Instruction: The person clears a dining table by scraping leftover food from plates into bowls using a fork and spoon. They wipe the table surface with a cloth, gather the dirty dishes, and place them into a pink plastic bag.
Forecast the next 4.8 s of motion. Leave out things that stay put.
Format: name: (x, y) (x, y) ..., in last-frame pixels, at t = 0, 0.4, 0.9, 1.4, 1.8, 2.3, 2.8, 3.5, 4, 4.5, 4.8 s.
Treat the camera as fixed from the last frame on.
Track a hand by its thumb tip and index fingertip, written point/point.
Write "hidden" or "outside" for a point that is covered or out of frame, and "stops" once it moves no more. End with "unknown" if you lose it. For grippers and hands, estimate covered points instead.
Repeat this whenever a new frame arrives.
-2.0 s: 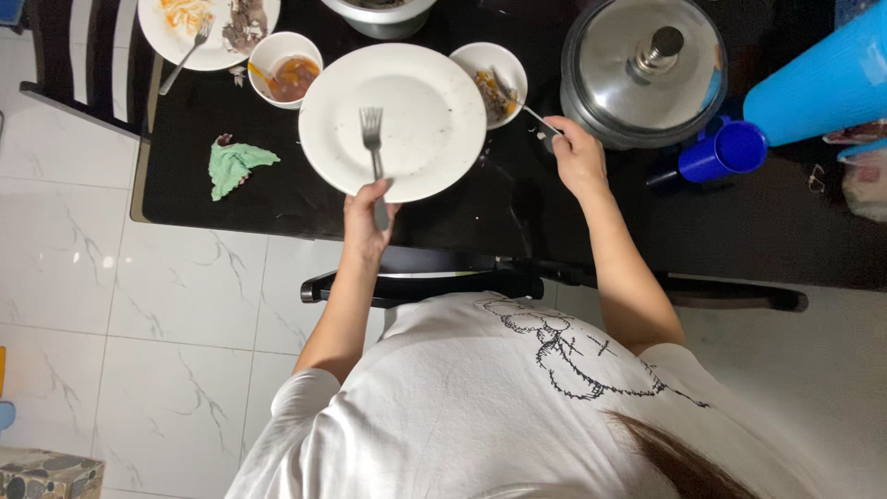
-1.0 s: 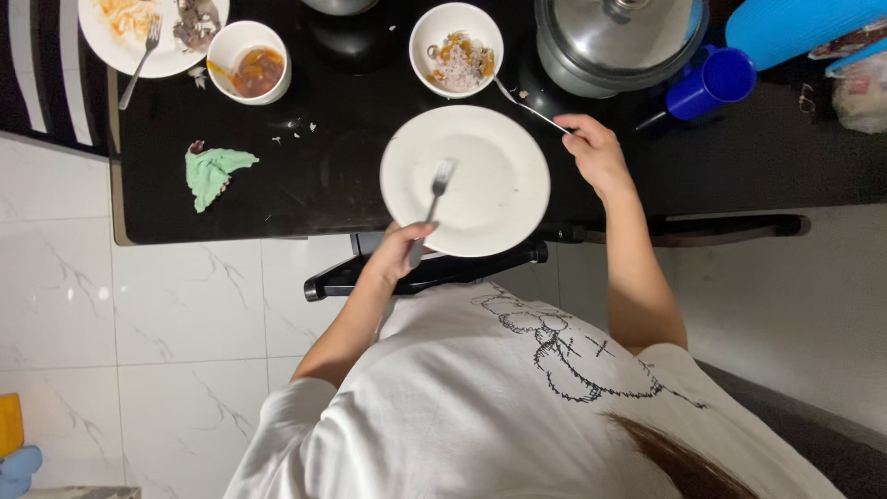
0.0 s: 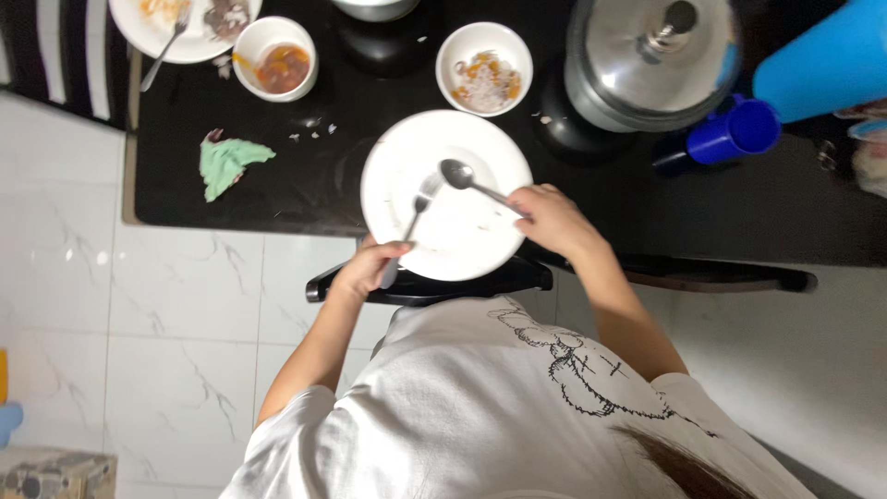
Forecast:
empty white plate: (446, 194) (354, 191) (356, 191) (356, 193) (355, 193) (355, 193) (355, 195) (354, 195) (353, 195) (360, 192) (383, 176)
metal fork: (413, 225) (336, 230) (334, 228) (334, 228) (333, 228) (333, 228) (334, 229) (334, 231) (334, 229) (338, 226) (358, 208)
metal spoon: (485, 191) (398, 199) (400, 202) (398, 202) (398, 202) (398, 204) (398, 203) (398, 205) (398, 206) (403, 203) (425, 189)
left hand: (407, 248)/(410, 226) (338, 252)/(335, 233) (337, 248)/(337, 231) (334, 248)/(332, 230) (333, 248)/(334, 230) (334, 247)/(333, 230) (334, 248)/(335, 231) (336, 249)/(336, 231) (335, 250)/(333, 229) (338, 245)/(334, 221) (361, 227)/(355, 203)
right hand: (517, 225)/(511, 206) (434, 223)/(424, 211) (550, 115)/(547, 101) (485, 158)/(480, 141) (462, 141)/(451, 125) (478, 151)/(464, 134) (461, 173)/(448, 168) (488, 72)/(485, 75) (474, 131)/(481, 104) (471, 105)/(476, 93) (481, 101)/(469, 87)

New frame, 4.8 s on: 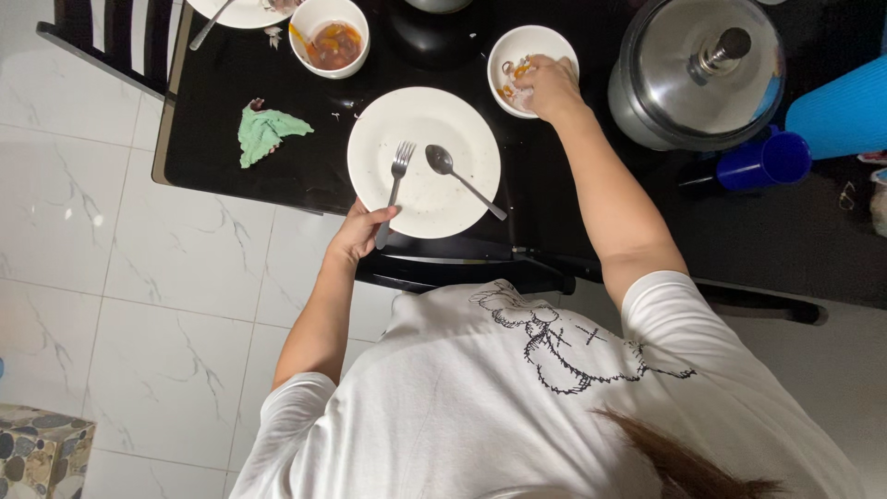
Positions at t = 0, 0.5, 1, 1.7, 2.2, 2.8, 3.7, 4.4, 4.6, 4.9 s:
empty white plate: (423, 162) (426, 153) (440, 161) (471, 173) stops
metal fork: (394, 191) (389, 177) (395, 180) (428, 176) (428, 178) stops
metal spoon: (463, 180) (462, 176) (474, 186) (501, 200) (501, 198) (496, 192) stops
white bowl with rice scraps: (532, 71) (532, 71) (532, 71) (532, 71) (532, 71) (532, 71) (498, 52) (417, 53) stops
left hand: (395, 210)/(390, 186) (393, 193)/(381, 170) (399, 198)/(392, 184) (431, 194)/(415, 183) (430, 186)/(406, 193) (400, 191)/(386, 182) (401, 221)/(392, 209) (383, 228)/(379, 216) stops
right hand: (528, 101)/(518, 85) (514, 198)/(516, 188) (544, 163)/(542, 163) (479, 30)/(472, 36) (476, 42)/(472, 38) (496, 25)/(495, 22) (538, 47)/(538, 53) (456, 48)/(466, 60) (493, 31)/(490, 29) (477, 32)/(473, 33)

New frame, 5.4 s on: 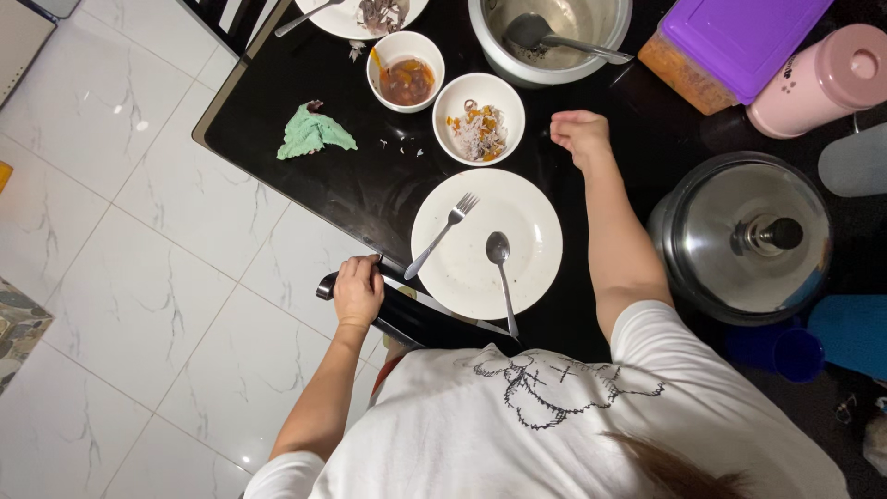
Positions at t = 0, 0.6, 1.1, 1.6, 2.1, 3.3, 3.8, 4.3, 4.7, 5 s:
left hand: (376, 269)/(376, 258) (385, 265)/(380, 251) (380, 261)/(373, 241) (295, 207)/(294, 185) (283, 209)/(290, 179) (286, 207)/(290, 178) (286, 208)/(290, 178) (283, 205)/(290, 176) (284, 205)/(289, 177) (329, 139)/(332, 125)
right hand: (551, 126)/(552, 118) (498, 120)/(490, 112) (411, 158)/(405, 144) (392, 139)/(378, 131) (392, 138)/(377, 119) (428, 110)/(430, 101) (378, 141)/(366, 133) (385, 177)/(376, 175) (409, 120)/(408, 113) (463, 123)/(455, 110)

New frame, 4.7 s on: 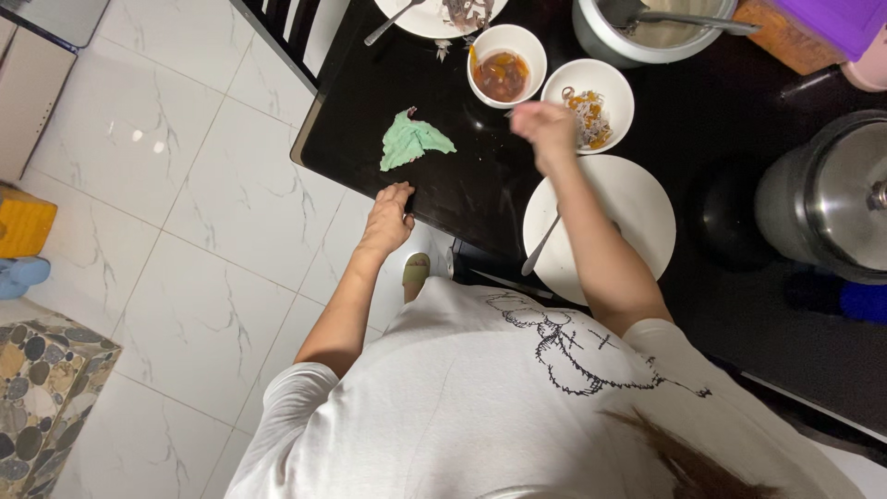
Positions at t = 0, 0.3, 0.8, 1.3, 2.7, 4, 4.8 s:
metal spoon: (613, 243) (613, 243) (613, 243) (632, 255) (605, 129) (623, 134) (623, 138)
small white sauce bowl: (506, 65) (506, 65) (505, 66) (507, 77) (572, 107) (614, 83) (594, 82)
left hand: (408, 217)/(411, 188) (447, 146)/(444, 131) (521, 95)/(490, 91) (486, 104)/(493, 102) (585, 62)/(552, 88) (591, 112)/(602, 57) (580, 97)/(567, 48)
right hand: (524, 117)/(524, 109) (584, 113)/(574, 101) (633, 216)/(641, 211) (616, 255)/(625, 261) (605, 144)/(599, 133) (629, 147)/(625, 136) (633, 157)/(629, 143)

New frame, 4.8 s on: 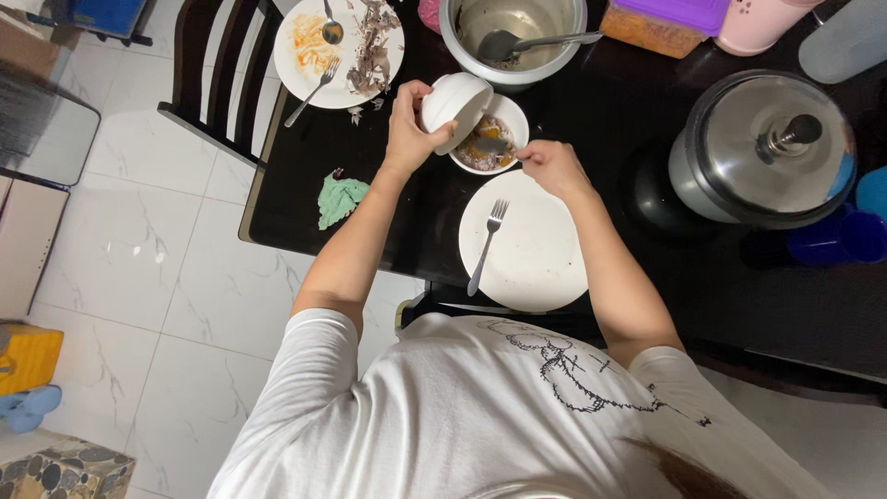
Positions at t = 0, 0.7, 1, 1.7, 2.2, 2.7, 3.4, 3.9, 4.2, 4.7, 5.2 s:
metal spoon: (510, 150) (519, 148) (519, 132) (562, 171) (596, 252) (555, 255) (530, 238) stops
small white sauce bowl: (456, 111) (460, 114) (456, 118) (490, 113) (592, 136) stops
left hand: (453, 125)/(428, 89) (454, 129)/(424, 99) (447, 124)/(419, 105) (456, 123)/(455, 136) (571, 131)/(563, 147) (564, 143)/(552, 153) (353, 202)/(346, 182) (305, 174)/(300, 165) (338, 159)/(333, 147) (291, 145)/(277, 146) (297, 81)/(296, 82)
right hand: (524, 164)/(519, 153) (525, 157)/(521, 148) (531, 149)/(527, 140) (564, 193)/(562, 181) (601, 264)/(592, 255) (556, 261)/(556, 250) (425, 167)/(418, 163) (417, 144)/(415, 141) (415, 157)/(410, 157) (458, 108)/(465, 104) (452, 116)/(451, 115)

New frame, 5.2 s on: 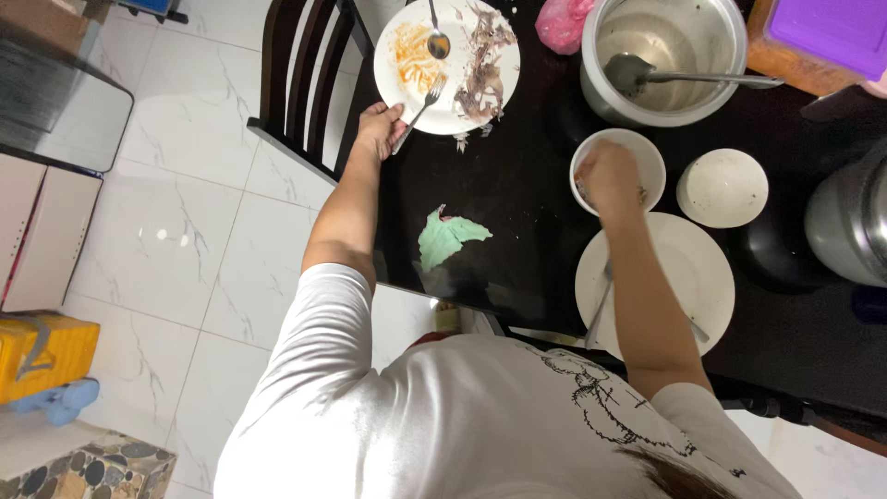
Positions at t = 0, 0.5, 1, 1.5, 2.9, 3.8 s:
sauce-stained white plate: (446, 65) (448, 64) (438, 69) (460, 131) (550, 214) (550, 233)
metal fork: (419, 115) (426, 118) (437, 134) (494, 188) (616, 235) (622, 214)
metal spoon: (435, 25) (432, 18) (404, 23) (410, 92) (506, 166) (538, 178)
fish bones and scraps: (482, 76) (488, 71) (482, 61) (507, 120) (606, 180) (625, 182)
left hand: (401, 102)/(396, 101) (409, 104)/(403, 92) (410, 137)/(409, 111) (446, 203)/(440, 173) (534, 281)/(528, 249) (520, 302)/(520, 266)
right hand: (591, 160)/(587, 158) (502, 141)/(501, 134) (475, 171)/(484, 172) (516, 228)/(512, 216) (623, 271)/(625, 257) (633, 252)/(633, 237)

